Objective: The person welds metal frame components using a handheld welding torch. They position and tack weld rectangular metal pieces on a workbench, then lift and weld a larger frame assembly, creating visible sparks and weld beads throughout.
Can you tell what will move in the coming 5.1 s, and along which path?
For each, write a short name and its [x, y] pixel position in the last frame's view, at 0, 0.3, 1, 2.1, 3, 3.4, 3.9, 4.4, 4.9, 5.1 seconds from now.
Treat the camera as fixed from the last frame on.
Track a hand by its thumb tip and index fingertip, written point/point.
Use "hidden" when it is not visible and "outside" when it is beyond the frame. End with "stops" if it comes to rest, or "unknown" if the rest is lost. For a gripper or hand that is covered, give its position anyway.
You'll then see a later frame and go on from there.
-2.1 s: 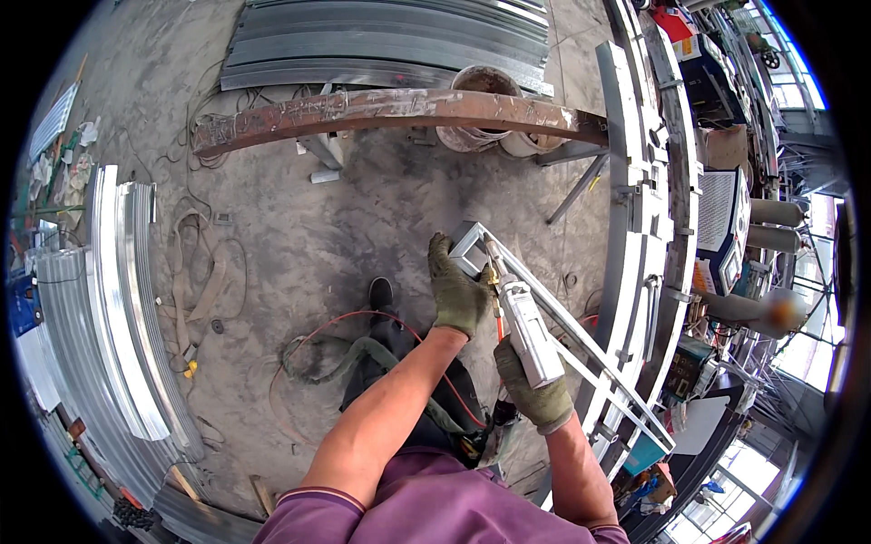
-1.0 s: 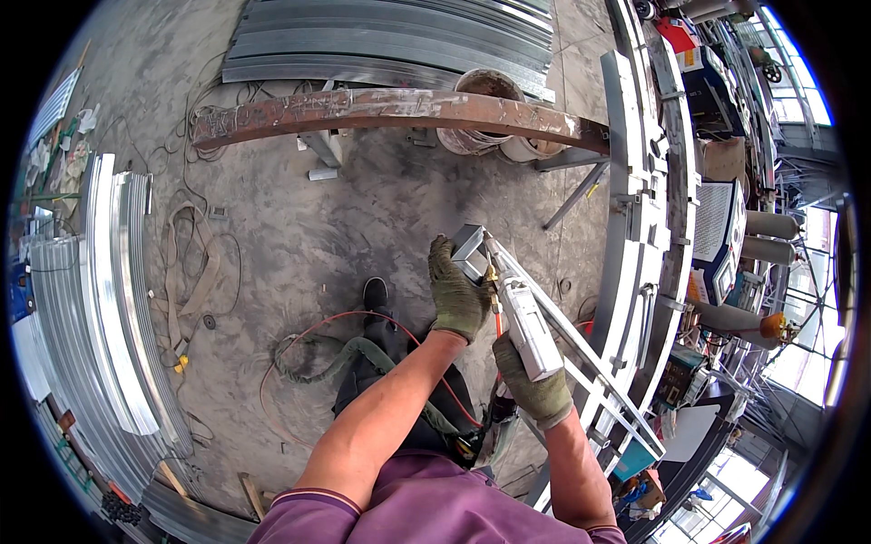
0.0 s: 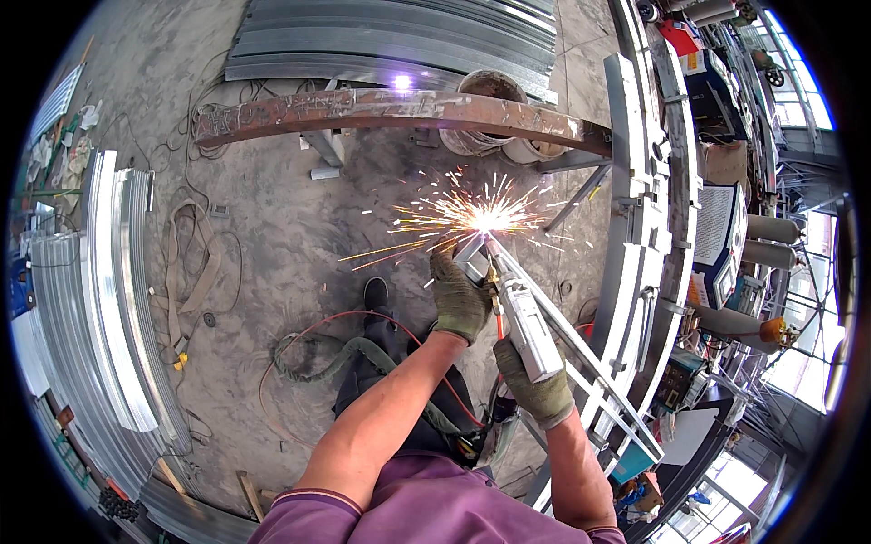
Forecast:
silver handheld welding torch: [528, 326] [528, 328] [528, 333] [532, 339] [547, 356] [638, 333] [612, 322] [581, 318] [567, 313] [563, 312]
long rectangular metal frame: [569, 351] [569, 351] [571, 353] [572, 358] [579, 365] [562, 346] [554, 336] [544, 334] stops
left hand: [488, 277]/[454, 240] [490, 274]/[458, 242] [490, 275]/[450, 243] [494, 271]/[452, 241] [491, 274]/[446, 241] [494, 274]/[446, 242] [487, 270]/[433, 239] [487, 264]/[438, 242] stops
right hand: [498, 351]/[505, 341] [498, 352]/[505, 343] [499, 355]/[506, 345] [499, 362]/[507, 354] [515, 371]/[518, 371] [606, 352]/[604, 340] [589, 358]/[587, 347] [568, 355]/[569, 347] [554, 350]/[553, 340] [552, 349]/[551, 340]

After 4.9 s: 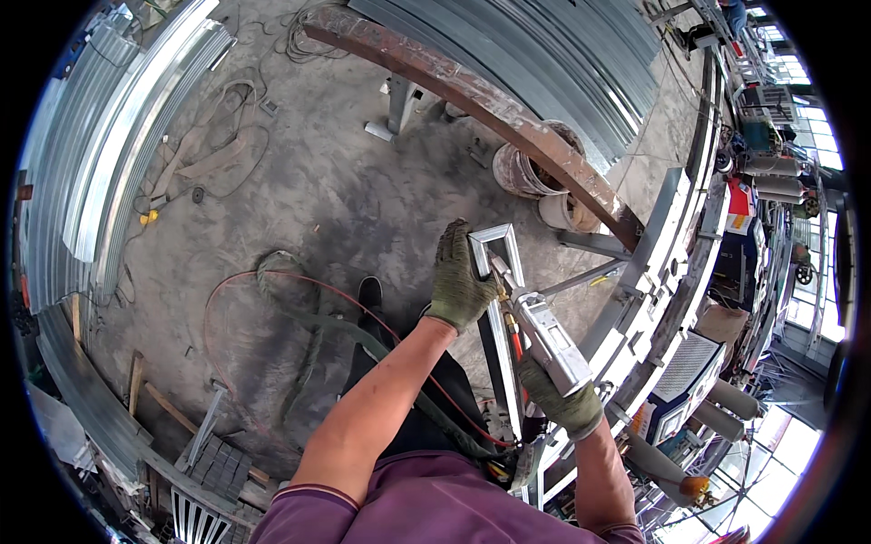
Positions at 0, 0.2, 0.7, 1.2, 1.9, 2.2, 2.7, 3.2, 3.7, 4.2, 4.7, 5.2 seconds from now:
silver handheld welding torch: [550, 341] [547, 338] [543, 335] [541, 335] [542, 336] [542, 336] [588, 343] [599, 331] [553, 336] [545, 405] [560, 391] [571, 385]
long rectangular metal frame: [509, 367] [507, 366] [506, 366] [504, 366] [504, 367] [505, 367] [518, 366] [507, 338] stops
metal-handled hammer: [601, 403] [601, 403] [601, 403] [601, 403] [601, 403] [601, 403] [601, 403] [601, 403] [601, 403] [601, 403] [619, 396] [586, 197]
left hand: [495, 273]/[463, 222] [493, 273]/[465, 225] [492, 268]/[465, 223] [497, 274]/[469, 227] [500, 266]/[474, 227] [501, 269]/[470, 225] [499, 273]/[462, 222] [558, 414]/[544, 362] [505, 383]/[504, 361] [479, 389]/[493, 367] [503, 391]/[499, 365] [510, 379]/[514, 362]
right hand: [521, 371]/[523, 363] [519, 370]/[522, 361] [516, 366]/[517, 351] [514, 364]/[515, 351] [514, 364]/[517, 349] [513, 362]/[518, 346] [554, 370]/[554, 365] [565, 354]/[561, 353] [578, 413]/[594, 417] [572, 412]/[581, 418] [605, 410]/[602, 414] [634, 231]/[631, 204]

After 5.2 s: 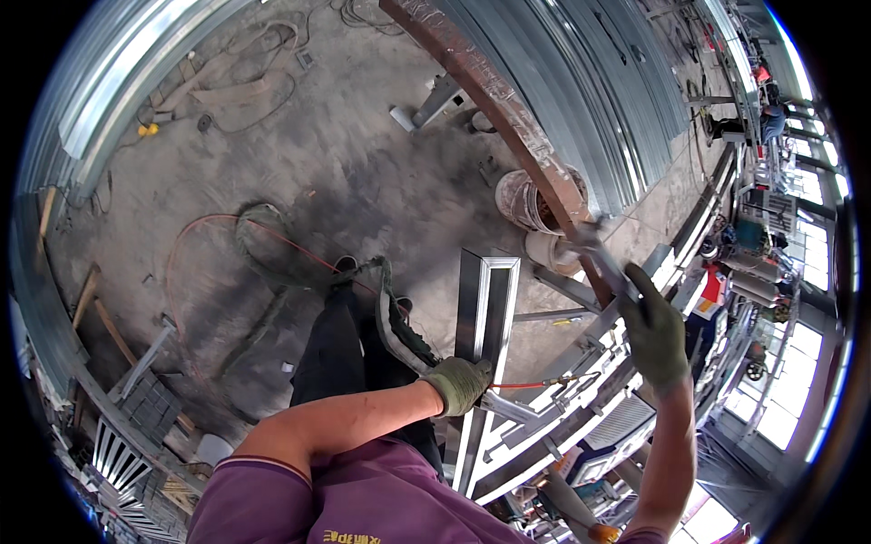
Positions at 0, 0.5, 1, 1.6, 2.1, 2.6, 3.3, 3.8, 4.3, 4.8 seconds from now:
silver handheld welding torch: [524, 413] [535, 417] [537, 421] [549, 419] [546, 423] [545, 418] [538, 416] [529, 422] [500, 352] [492, 349]
metal-handled hammer: [608, 267] [517, 241] [509, 243] [504, 177] [477, 238] [493, 191] [505, 221] [645, 324] [539, 447] [556, 420]
left hand: [470, 394]/[477, 379] [484, 392]/[489, 387] [486, 398]/[491, 389] [491, 396]/[495, 391] [491, 398]/[494, 391] [488, 398]/[492, 389] [482, 402]/[489, 389] [470, 400]/[474, 386] [460, 389]/[458, 367] [469, 404]/[462, 390]
right hand: [626, 300]/[630, 276] [550, 259]/[545, 241] [542, 261]/[537, 237] [530, 198]/[529, 184] [515, 254]/[511, 234] [525, 210]/[529, 194] [546, 255]/[542, 228] [638, 363]/[644, 345] [508, 444]/[505, 447] [528, 429]/[527, 431]

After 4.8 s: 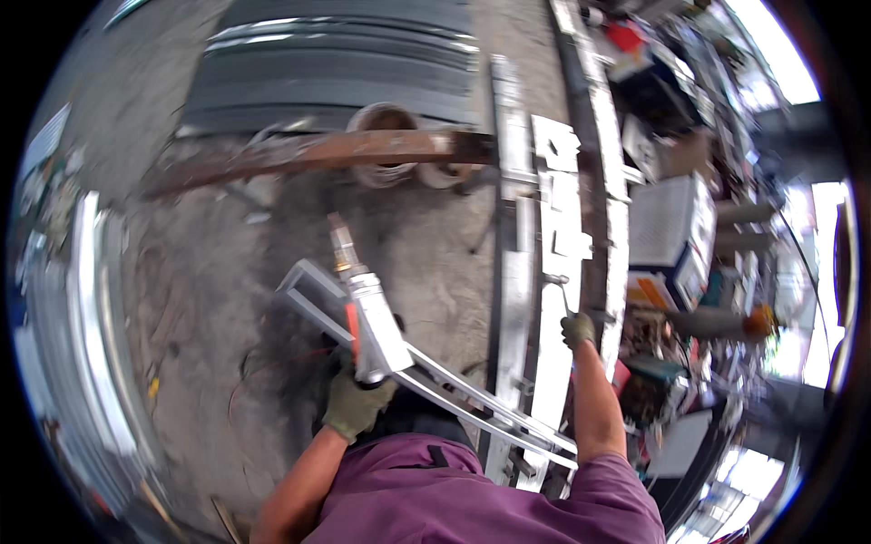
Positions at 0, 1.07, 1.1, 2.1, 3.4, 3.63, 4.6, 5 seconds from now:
silver handheld welding torch: [376, 322] [402, 257] [409, 250] [434, 265] [260, 390] [237, 346] [224, 345] [226, 341]
metal-handled hammer: [563, 299] hidden hidden hidden [550, 313] [550, 313] hidden hidden
left hand: [397, 380]/[388, 372] [418, 398]/[391, 345] [408, 399]/[382, 348] [306, 342]/[303, 325] [190, 344]/[213, 331] [188, 343]/[201, 333] [150, 355]/[153, 343] [150, 348]/[152, 337]
right hand: [567, 323]/[569, 325] [358, 298]/[362, 265] [363, 291]/[367, 259] [388, 260]/[396, 254] [222, 346]/[237, 346] [199, 321]/[209, 325] [196, 319]/[206, 324] [199, 313]/[208, 319]

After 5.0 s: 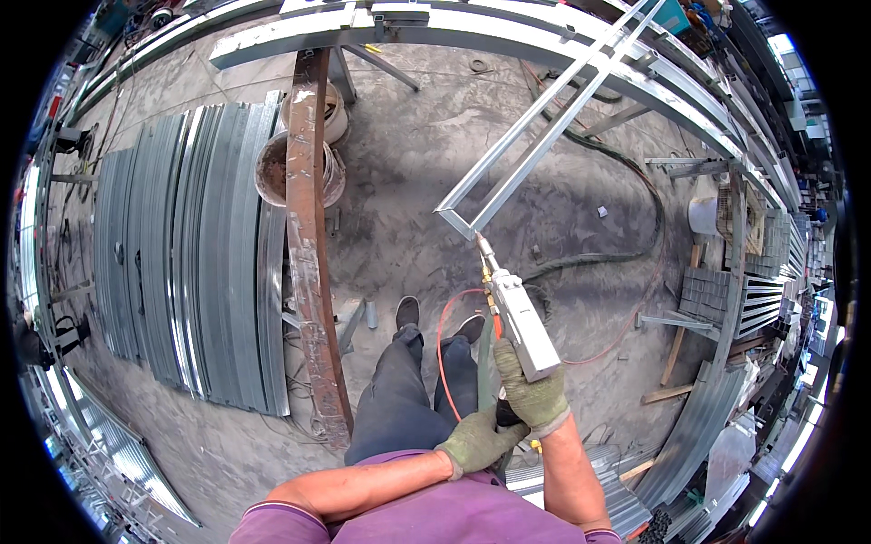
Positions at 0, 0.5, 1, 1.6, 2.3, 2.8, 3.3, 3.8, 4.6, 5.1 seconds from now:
silver handheld welding torch: [523, 324] [516, 319] [515, 319] [516, 318] [515, 321] [514, 324] [512, 327] [505, 332] [523, 372] [509, 374]
long rectangular metal frame: [551, 112] [551, 112] [551, 112] [551, 112] [551, 112] [551, 112] [551, 112] [551, 112] [557, 135] [589, 87]
left hand: [529, 426]/[514, 426] [518, 424]/[505, 425] [515, 425]/[505, 425] [521, 423]/[506, 427] [521, 426]/[506, 433] [519, 429]/[506, 433] [517, 430]/[505, 432] [514, 433]/[502, 434] [506, 186]/[483, 117] [490, 182]/[474, 116]
right hand: [495, 352]/[502, 341] [488, 349]/[495, 334] [486, 348]/[491, 337] [488, 347]/[492, 333] [487, 350]/[494, 335] [486, 353]/[494, 338] [485, 356]/[493, 341] [480, 361]/[492, 342] [503, 392]/[514, 379] [491, 389]/[503, 381]

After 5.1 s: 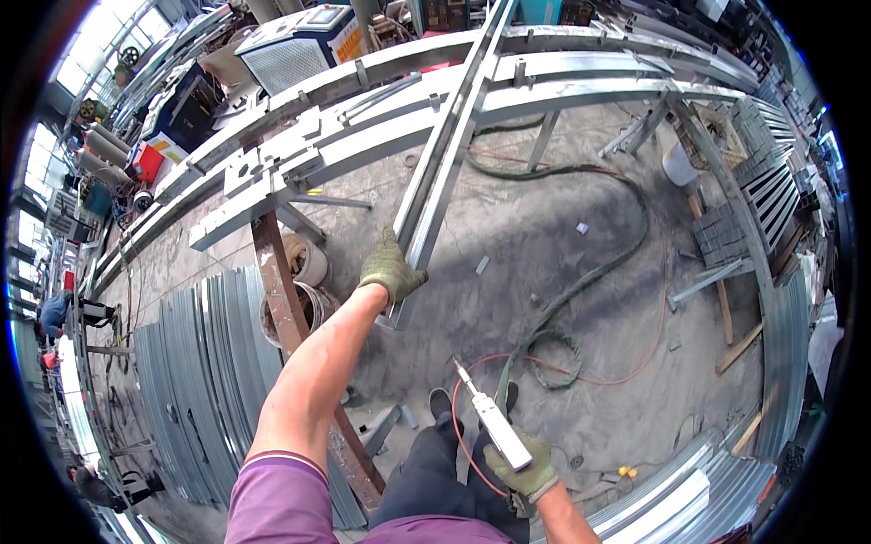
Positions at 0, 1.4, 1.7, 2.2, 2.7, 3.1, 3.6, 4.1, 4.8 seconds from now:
silver handheld welding torch: [501, 431] [497, 401] [499, 398] [480, 393] [450, 377] [446, 371] [494, 334] [484, 320] [460, 314]
long rectangular metal frame: [446, 147] [414, 185] [413, 185] [406, 200] [381, 189] [384, 181] [410, 165] [379, 224] [380, 246]
left hand: [421, 272]/[385, 225] [413, 265]/[400, 239] [415, 267]/[400, 241] [420, 269]/[394, 254] [378, 254]/[361, 234] [381, 257]/[357, 243] [376, 268]/[348, 234] [387, 262]/[350, 228] [404, 358]/[381, 338]
right hand: [487, 450]/[497, 439] [485, 429]/[484, 415] [487, 424]/[485, 411] [478, 413]/[468, 402] [448, 402]/[437, 388] [438, 395]/[432, 384] [475, 359]/[478, 350] [468, 343]/[467, 330] [442, 327]/[440, 318]

